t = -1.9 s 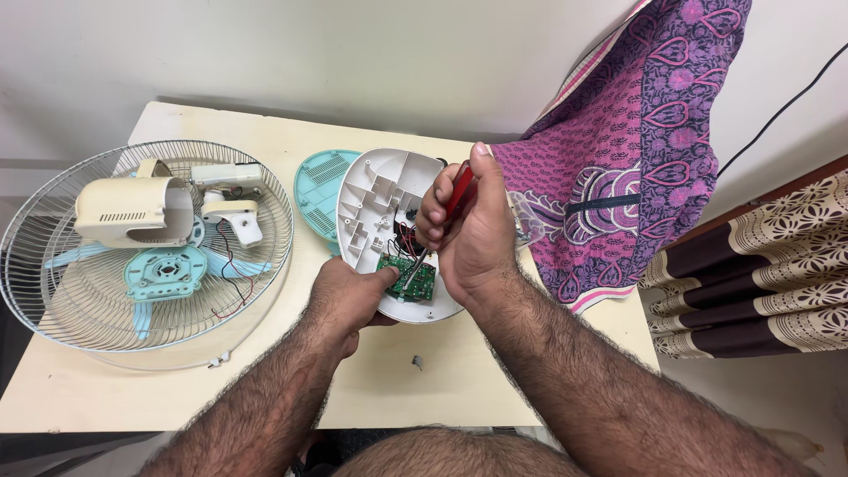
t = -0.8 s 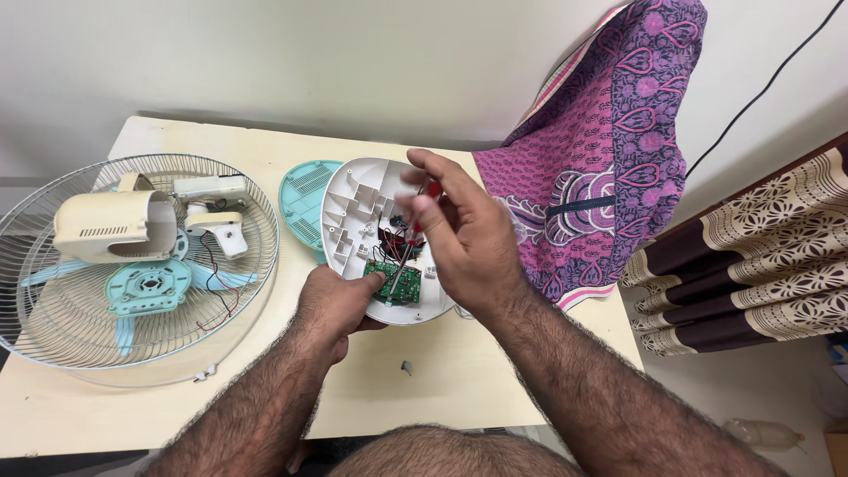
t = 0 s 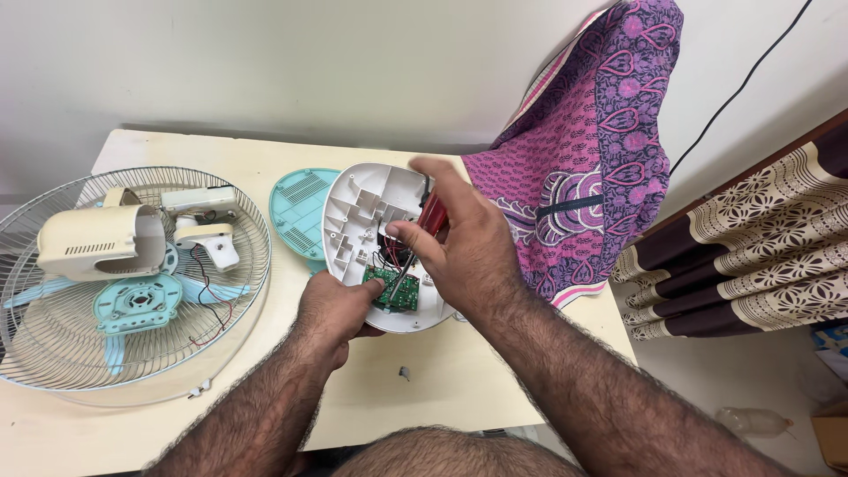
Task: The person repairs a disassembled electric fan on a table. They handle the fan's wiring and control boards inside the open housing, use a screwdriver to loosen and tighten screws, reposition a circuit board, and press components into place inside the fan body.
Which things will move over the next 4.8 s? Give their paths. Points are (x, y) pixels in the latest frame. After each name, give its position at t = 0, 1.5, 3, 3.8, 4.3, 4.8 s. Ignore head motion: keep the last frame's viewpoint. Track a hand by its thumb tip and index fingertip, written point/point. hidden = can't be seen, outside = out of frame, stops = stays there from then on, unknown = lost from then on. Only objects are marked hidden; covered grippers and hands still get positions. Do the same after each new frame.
white fan base housing with circuit board: (386, 248) (378, 265) (375, 266) (376, 265) (380, 265) (383, 264)
red-handled screwdriver: (419, 240) (490, 299) (506, 298) (474, 310) (478, 298) (504, 253)
left hand: (379, 284)/(375, 282) (345, 304)/(333, 304) (343, 305)/(327, 305) (343, 304)/(321, 309) (349, 303)/(330, 304) (354, 302)/(336, 301)
right hand: (390, 231)/(421, 169) (475, 311)/(482, 305) (486, 305)/(488, 297) (458, 319)/(465, 305) (467, 305)/(471, 296) (470, 253)/(469, 246)

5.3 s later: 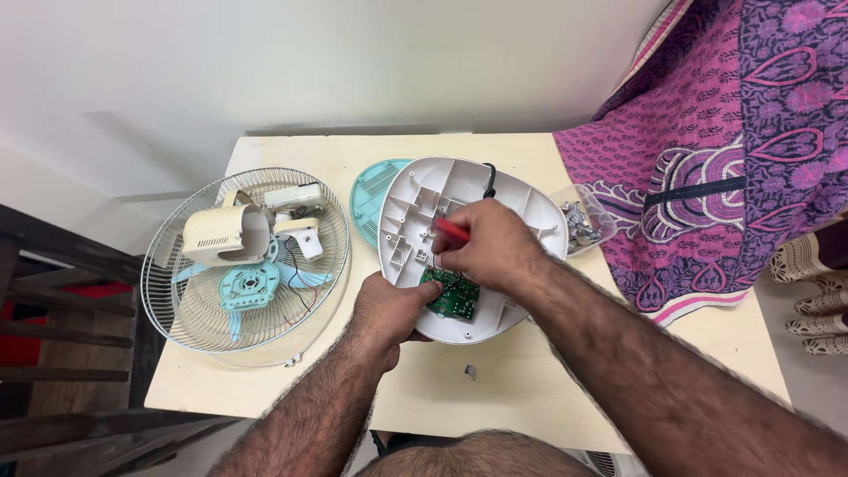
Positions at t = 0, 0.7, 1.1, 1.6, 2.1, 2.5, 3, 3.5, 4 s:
white fan base housing with circuit board: (466, 248) (480, 246) (483, 246) (477, 239) (479, 230) (489, 238) (492, 232) (490, 236) (490, 239)
red-handled screwdriver: (458, 235) (463, 249) (464, 250) (457, 251) (454, 241) (455, 247) (492, 197) (491, 212) (487, 215)
left hand: (438, 290)/(428, 286) (452, 291)/(440, 280) (452, 289)/(441, 279) (448, 285)/(439, 281) (454, 273)/(451, 272) (464, 277)/(462, 272) (472, 268)/(472, 269) (471, 275)/(465, 266) (468, 280)/(461, 268)
right hand: (436, 263)/(439, 250) (450, 282)/(445, 268) (452, 281)/(447, 268) (444, 273)/(454, 262) (450, 264)/(461, 252) (456, 270)/(475, 260) (468, 183)/(481, 182) (483, 182)/(502, 204) (481, 186)/(497, 207)

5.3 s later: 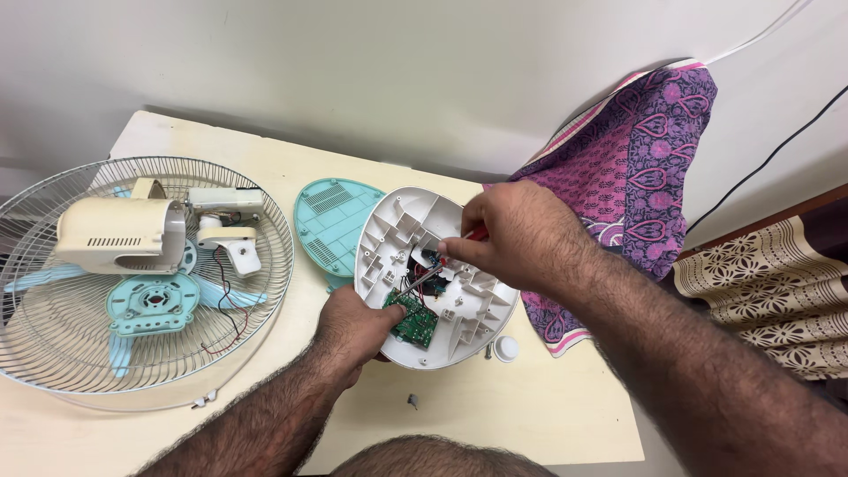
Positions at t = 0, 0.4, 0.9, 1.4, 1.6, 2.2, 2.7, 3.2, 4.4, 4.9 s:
red-handled screwdriver: (449, 256) (454, 273) (455, 279) (458, 286) (462, 292) (465, 298) (463, 294) (464, 287) (461, 290) (467, 294)
right hand: (454, 255)/(485, 249) (460, 282)/(490, 271) (463, 278)/(493, 274) (462, 289)/(493, 274) (458, 306)/(451, 263) (478, 313)/(473, 284) (466, 308)/(472, 277) (475, 297)/(467, 272) (468, 287)/(483, 275) (467, 280)/(473, 270)

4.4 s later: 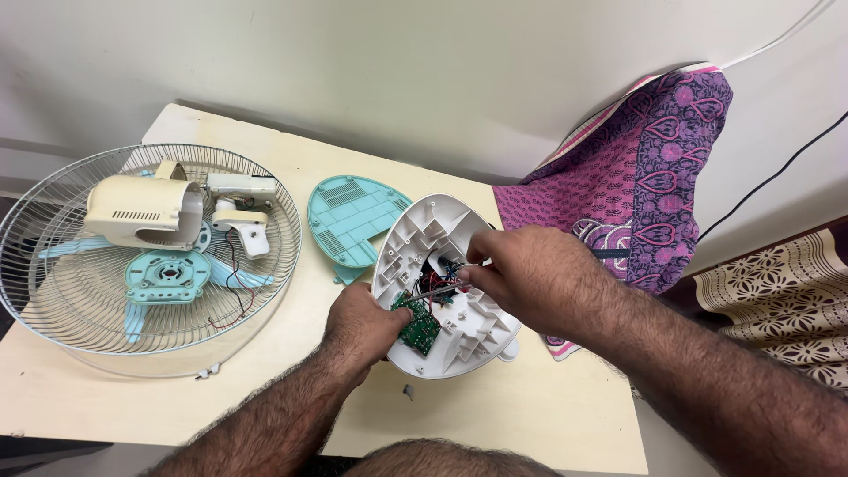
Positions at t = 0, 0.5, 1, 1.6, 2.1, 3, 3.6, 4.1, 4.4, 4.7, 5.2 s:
right hand: (472, 282)/(488, 271) (471, 274)/(478, 266) (473, 288)/(484, 285) (481, 289)/(498, 274) (472, 283)/(495, 286) (466, 305)/(484, 287) (467, 290)/(478, 292) (468, 305)/(477, 292) (460, 295)/(484, 298) (468, 309)/(475, 293) (461, 304)/(483, 296)

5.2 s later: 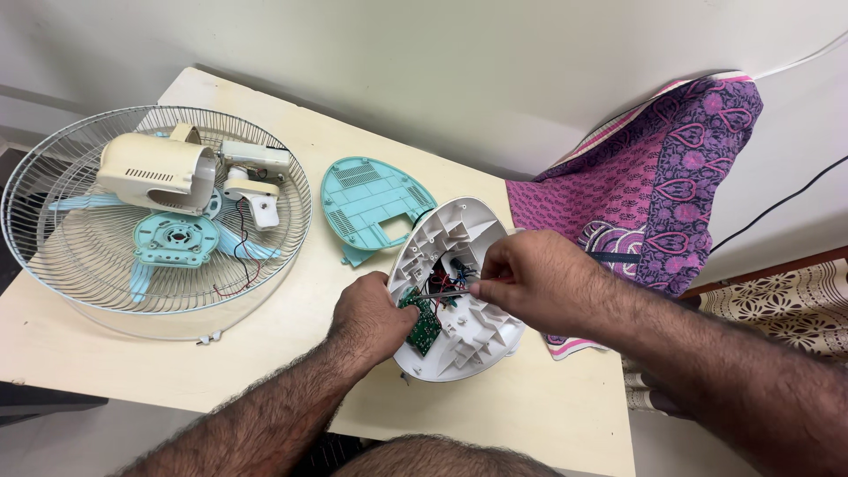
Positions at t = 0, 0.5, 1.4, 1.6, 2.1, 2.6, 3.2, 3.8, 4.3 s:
white fan base housing with circuit board: (456, 288) (455, 289) (453, 290) (452, 287) (435, 264) (405, 256) (400, 255) (399, 251) (405, 249)
red-handled screwdriver: (474, 290) (478, 293) (472, 294) (481, 288) (540, 259) (484, 260) (485, 255) (487, 252) (499, 249)
left hand: (412, 316)/(394, 304) (412, 316)/(394, 306) (411, 317)/(390, 302) (414, 316)/(391, 300) (399, 297)/(393, 282) (372, 288)/(365, 287) (355, 279)/(359, 291) (361, 273)/(371, 289) (367, 269)/(375, 280)
right hand: (469, 293)/(492, 288) (478, 306)/(488, 297) (460, 293)/(489, 307) (483, 304)/(503, 298) (514, 285)/(534, 295) (467, 280)/(466, 288) (465, 278)/(462, 285) (467, 270)/(464, 274) (481, 261)/(472, 274)

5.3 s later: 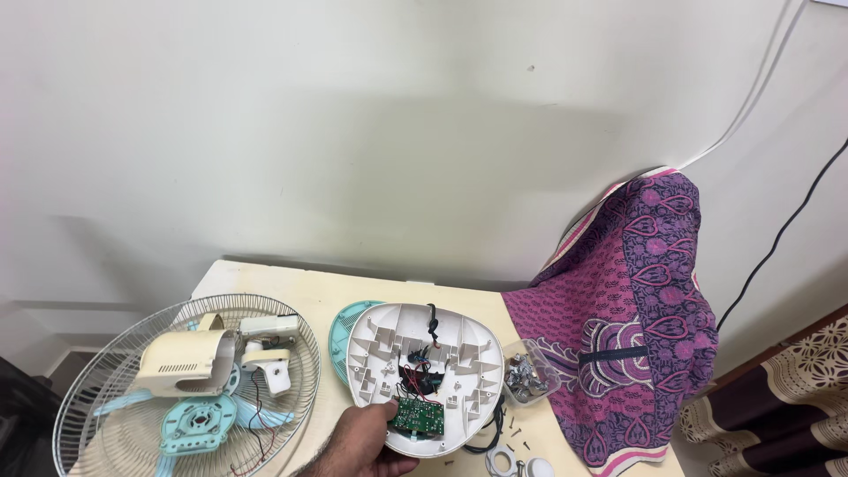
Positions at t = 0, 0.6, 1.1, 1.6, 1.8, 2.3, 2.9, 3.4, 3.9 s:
white fan base housing with circuit board: (424, 376) (413, 375) (414, 373) (422, 379) (424, 382) (433, 396) (425, 397) (424, 399) (421, 408)
red-handled screwdriver: hidden hidden hidden (605, 156) (549, 294) (521, 386) (512, 389) (501, 398) (500, 398)
left hand: (390, 407)/(394, 418) (383, 405)/(395, 413) (384, 404)/(393, 417) (391, 411)/(402, 425) (393, 412)/(404, 428) (399, 433)/(403, 447) (390, 439)/(391, 447) (396, 444)/(399, 456) (399, 453)/(401, 465)
right hand: (546, 93)/(552, 123) (581, 65)/(583, 93) unknown

